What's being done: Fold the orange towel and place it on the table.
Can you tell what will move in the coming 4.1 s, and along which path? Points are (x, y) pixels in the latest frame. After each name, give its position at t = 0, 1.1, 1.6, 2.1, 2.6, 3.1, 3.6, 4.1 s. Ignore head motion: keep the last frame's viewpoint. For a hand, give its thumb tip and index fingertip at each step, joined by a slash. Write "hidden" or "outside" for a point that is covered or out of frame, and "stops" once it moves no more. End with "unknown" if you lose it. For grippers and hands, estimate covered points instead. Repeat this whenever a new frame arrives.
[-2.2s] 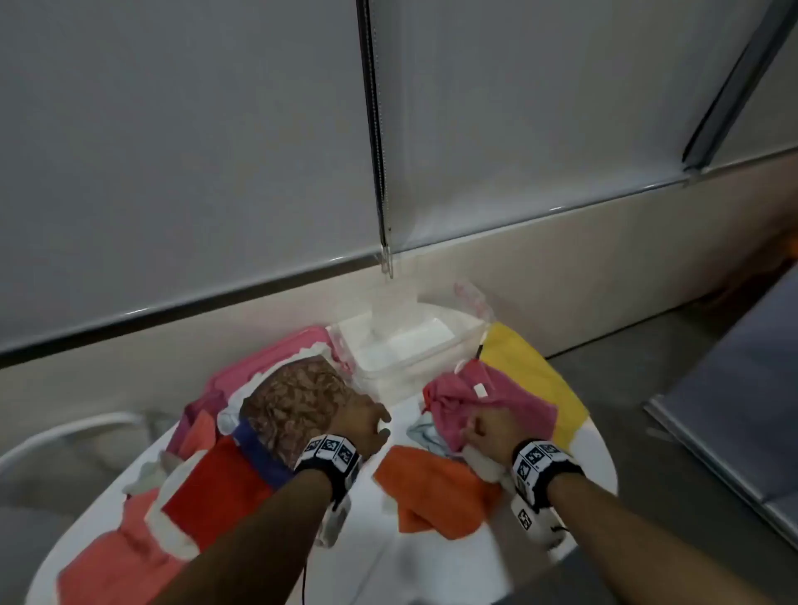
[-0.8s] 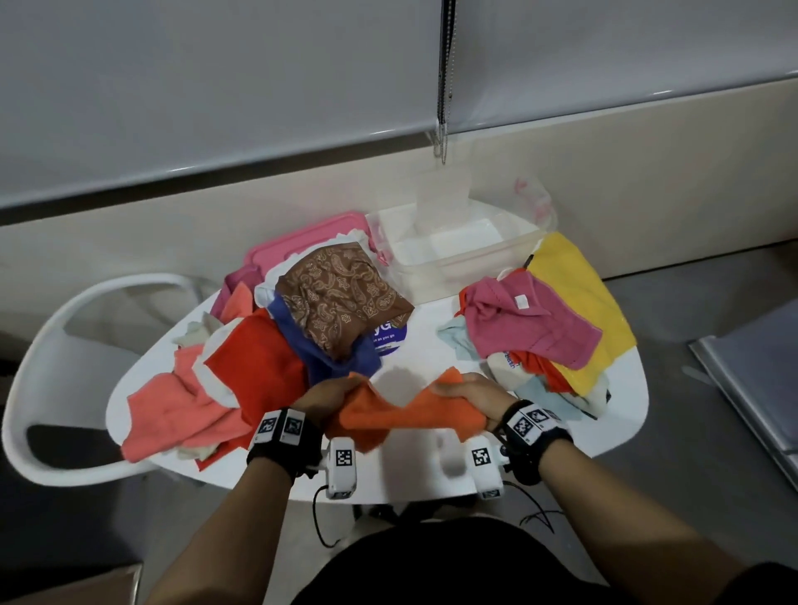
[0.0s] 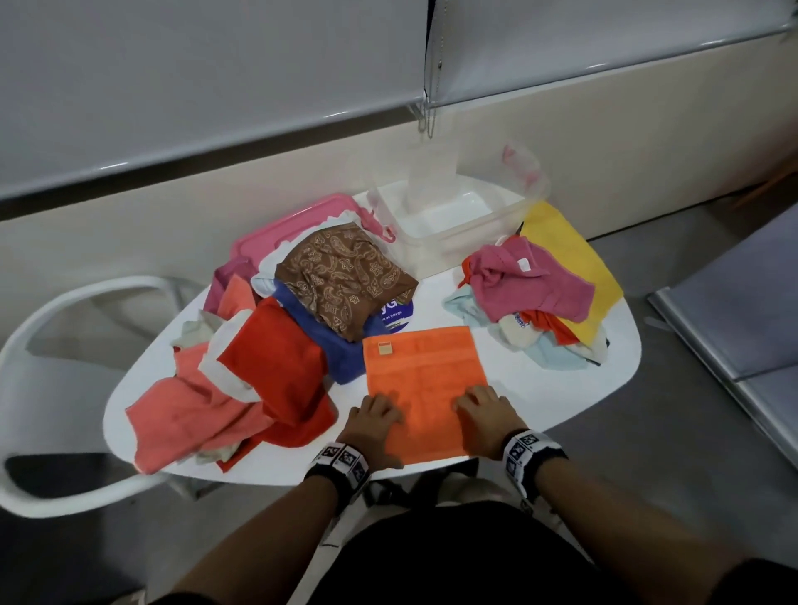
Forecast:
left hand: (396, 466)/(400, 416) (389, 384)/(379, 399) (389, 380)/(375, 395) (368, 383)/(361, 384) (381, 408)/(367, 391) (408, 419)/(408, 397) (388, 391)/(381, 376) (395, 419)/(388, 420)
right hand: (470, 445)/(457, 410) (472, 411)/(462, 388) (467, 366)/(468, 369) (468, 356)/(472, 361) (470, 402)/(471, 390) (460, 403)/(435, 377) (488, 397)/(464, 386) (463, 408)/(466, 398)

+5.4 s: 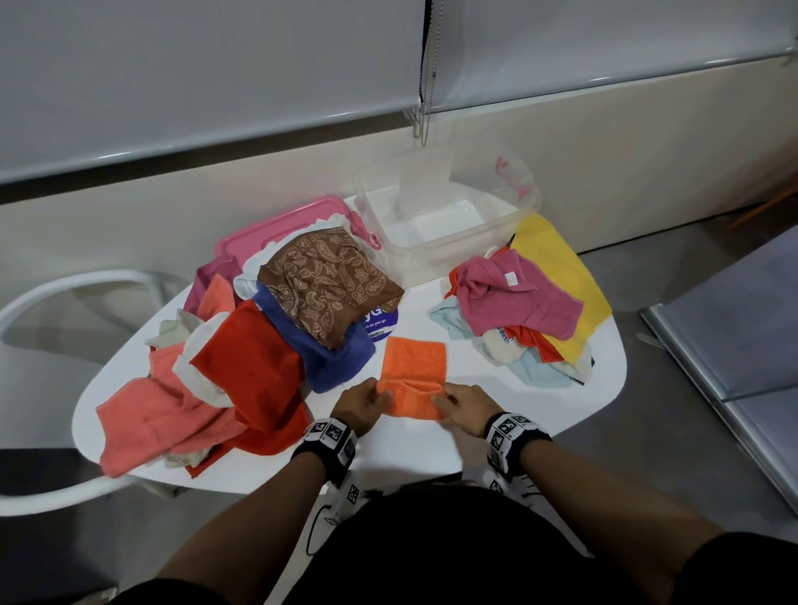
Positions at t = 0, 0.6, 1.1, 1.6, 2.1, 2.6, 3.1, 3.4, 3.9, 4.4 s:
orange towel: (413, 378) (404, 386) (400, 398) (402, 402) (401, 403) (404, 397) (396, 384) stops
left hand: (393, 387)/(377, 402) (379, 400)/(371, 413) (390, 404)/(376, 420) (390, 433)/(384, 414) (384, 435)/(393, 425) (394, 439)/(393, 410) (391, 395)/(372, 393) (373, 374)/(363, 391) (367, 374)/(354, 383) (386, 391)/(381, 378)
right hand: (430, 398)/(438, 405) (424, 417)/(432, 404) (423, 397)/(426, 405) (436, 409)/(442, 417) (431, 416)/(424, 416) (447, 432)/(425, 404) (418, 382)/(422, 369) (414, 362)/(421, 359) (414, 361)/(426, 357) (424, 383)/(404, 367)

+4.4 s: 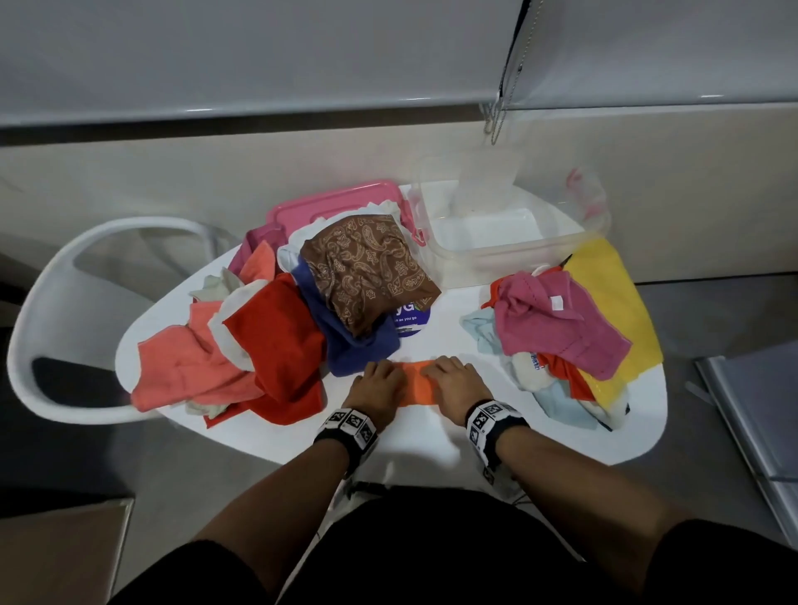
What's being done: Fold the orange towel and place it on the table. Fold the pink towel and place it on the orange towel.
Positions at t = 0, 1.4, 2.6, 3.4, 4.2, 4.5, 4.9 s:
orange towel: (416, 383) (435, 335) (458, 305) (456, 318) stops
pink towel: (559, 321) (559, 321) (559, 321) (574, 323) (567, 317) (450, 291) (436, 306)
left hand: (401, 389)/(399, 375) (434, 337)/(427, 331) (464, 325)/(462, 295) (421, 371)/(426, 352) (416, 367)/(420, 353) (453, 320)/(453, 275) (383, 280)/(370, 278)
right hand: (441, 390)/(424, 369) (458, 328)/(457, 320) (473, 331)/(473, 298) (525, 343)/(533, 323) (525, 252)/(524, 269) (436, 260)/(447, 269) (465, 252)/(475, 224)

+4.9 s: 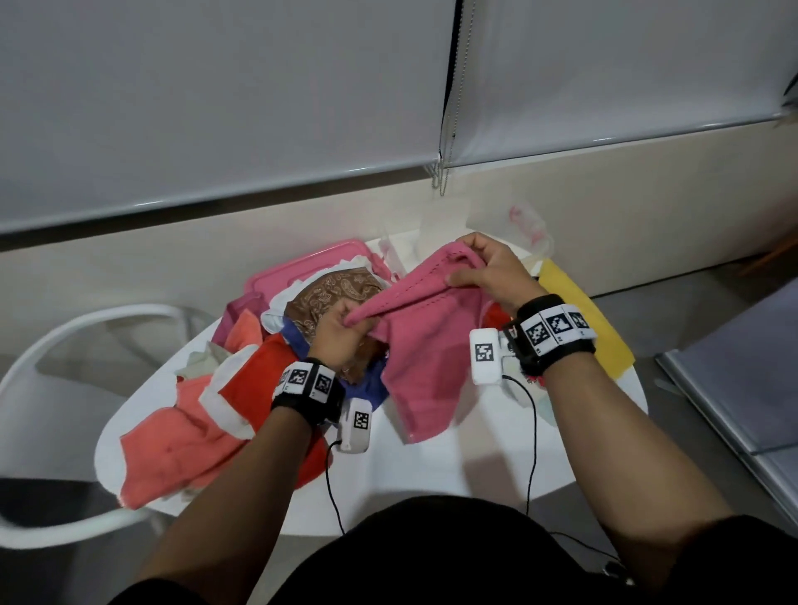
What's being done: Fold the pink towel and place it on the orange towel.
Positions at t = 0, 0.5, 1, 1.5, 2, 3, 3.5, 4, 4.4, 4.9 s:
pink towel: (426, 337) (417, 329) (427, 445) (438, 382) (439, 464) (433, 444) (435, 446) (428, 451) (438, 453) (452, 431)
left hand: (375, 322)/(363, 321) (341, 305)/(338, 307) (367, 443)/(369, 452) (375, 368)/(372, 379) (384, 473)/(373, 490) (367, 413)/(361, 423) (393, 434)/(392, 419) (366, 464)/(338, 448) (377, 480)/(357, 484) (413, 435)/(417, 423)
right hand: (446, 281)/(450, 257) (470, 349)/(476, 315) (503, 488)/(500, 472) (513, 353)/(506, 352) (514, 471)/(512, 479) (513, 403)/(510, 413) (476, 435)/(475, 435) (458, 479)/(449, 479) (481, 472)/(470, 458) (397, 508)/(411, 494)

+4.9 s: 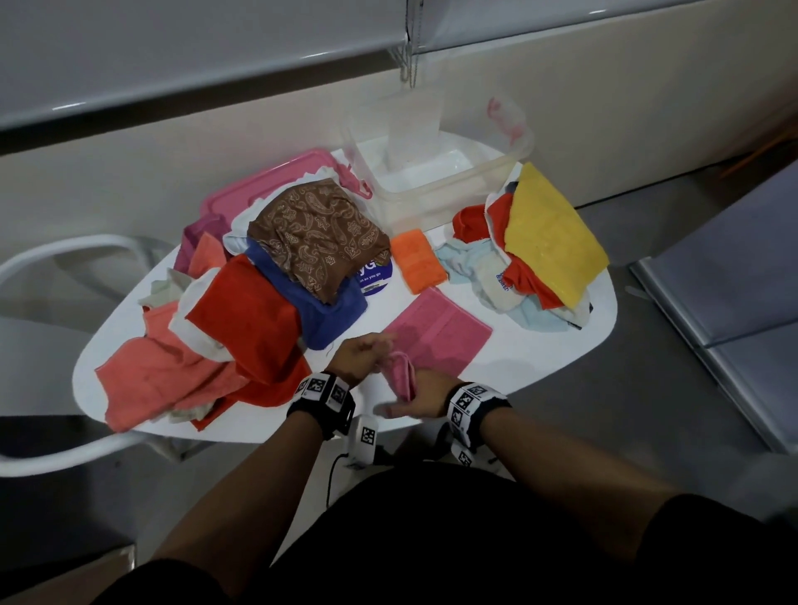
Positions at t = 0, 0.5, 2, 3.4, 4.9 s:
pink towel: (430, 342) (430, 345) (426, 351) (430, 331) (447, 332)
left hand: (391, 346)/(395, 335) (393, 347)/(379, 348) (397, 355)/(374, 349) (398, 310)/(389, 320) (436, 316)/(436, 303)
right hand: (379, 411)/(392, 399) (432, 388)/(433, 389) (436, 401)/(432, 372) (465, 310)/(467, 317) (449, 312)/(450, 307)

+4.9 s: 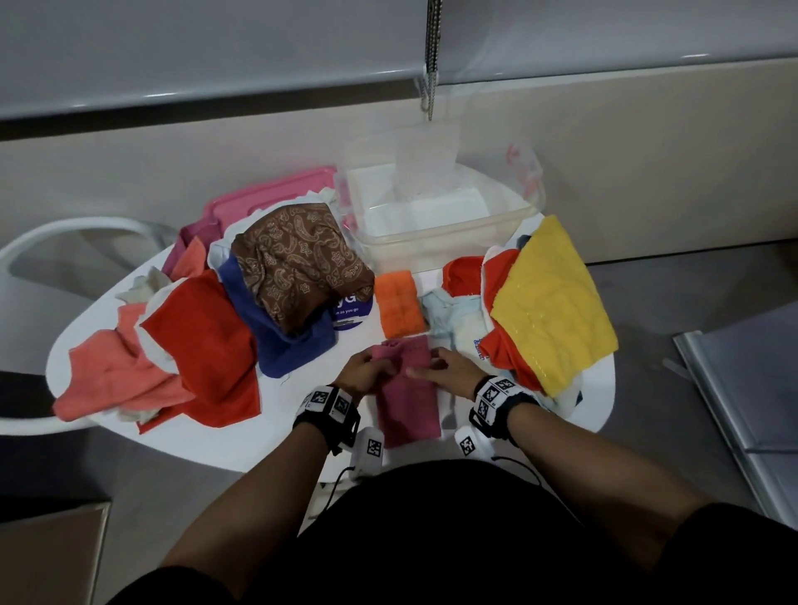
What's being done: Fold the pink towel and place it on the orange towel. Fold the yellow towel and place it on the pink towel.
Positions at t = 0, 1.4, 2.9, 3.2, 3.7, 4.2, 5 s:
orange towel: (399, 303) (385, 316) (406, 301) stops
pink towel: (405, 390) (417, 312) (412, 339) stops
yellow towel: (552, 306) (552, 306) (552, 306) (564, 300) (552, 295) (406, 336) (331, 371)
left hand: (395, 372)/(399, 358) (389, 318)/(383, 304) (410, 313)/(411, 287) (413, 319)/(409, 300) (435, 308)/(419, 267) (369, 284)/(367, 275) (257, 325)/(259, 320)
right hand: (405, 373)/(418, 363) (431, 276)/(428, 281) (437, 299)/(440, 296) (508, 318)/(522, 305) (503, 246)/(498, 239) (436, 289)/(411, 269) (418, 348)/(413, 348)

